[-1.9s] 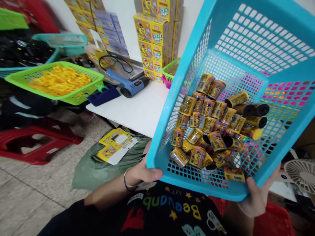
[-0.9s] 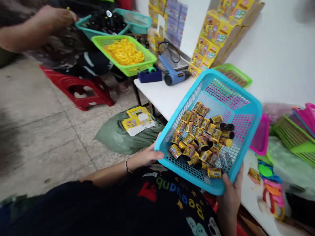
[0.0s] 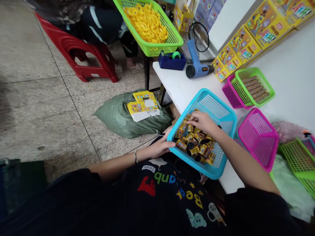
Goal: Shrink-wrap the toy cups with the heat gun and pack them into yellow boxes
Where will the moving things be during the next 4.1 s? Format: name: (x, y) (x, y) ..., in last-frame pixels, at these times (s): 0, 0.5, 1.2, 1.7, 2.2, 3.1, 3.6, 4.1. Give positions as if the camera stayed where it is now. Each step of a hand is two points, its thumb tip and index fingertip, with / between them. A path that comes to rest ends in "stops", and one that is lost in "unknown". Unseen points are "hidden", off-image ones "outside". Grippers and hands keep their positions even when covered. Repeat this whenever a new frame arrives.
blue plastic basket of toy cups: (202, 134) (203, 129) (203, 129) (201, 131) (238, 116) (258, 141) stops
left hand: (176, 145)/(179, 126) (175, 145)/(181, 128) (175, 144)/(180, 126) (175, 145)/(181, 129) (221, 116)/(223, 113) (256, 116)/(253, 114) unknown
right hand: (187, 123)/(190, 123) (186, 123)/(190, 121) (184, 123)/(190, 121) (208, 115)/(206, 115) (308, 219)/(299, 213) (238, 196)/(234, 191) (229, 181)/(230, 175) (230, 182)/(231, 176)

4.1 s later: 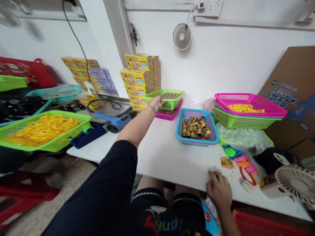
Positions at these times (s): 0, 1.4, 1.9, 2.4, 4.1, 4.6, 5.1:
green plastic basket of toy cups: hidden (143, 149) (143, 149) (143, 149) (138, 151) (130, 142) (130, 143)
blue heat gun: (119, 121) (119, 121) (122, 120) (124, 119) hidden (156, 94) (152, 96)

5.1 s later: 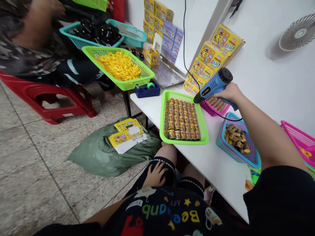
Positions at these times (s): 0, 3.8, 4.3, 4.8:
blue heat gun: (214, 85) (189, 91) (203, 96) (219, 104)
right hand: (211, 95)/(215, 89) (187, 104)/(189, 96) (204, 107)/(206, 100) (219, 114)/(221, 109)

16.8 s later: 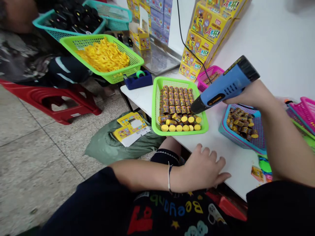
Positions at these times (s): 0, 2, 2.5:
left hand: (229, 176)/(218, 161) (193, 112)/(186, 106) (206, 162)/(194, 157)

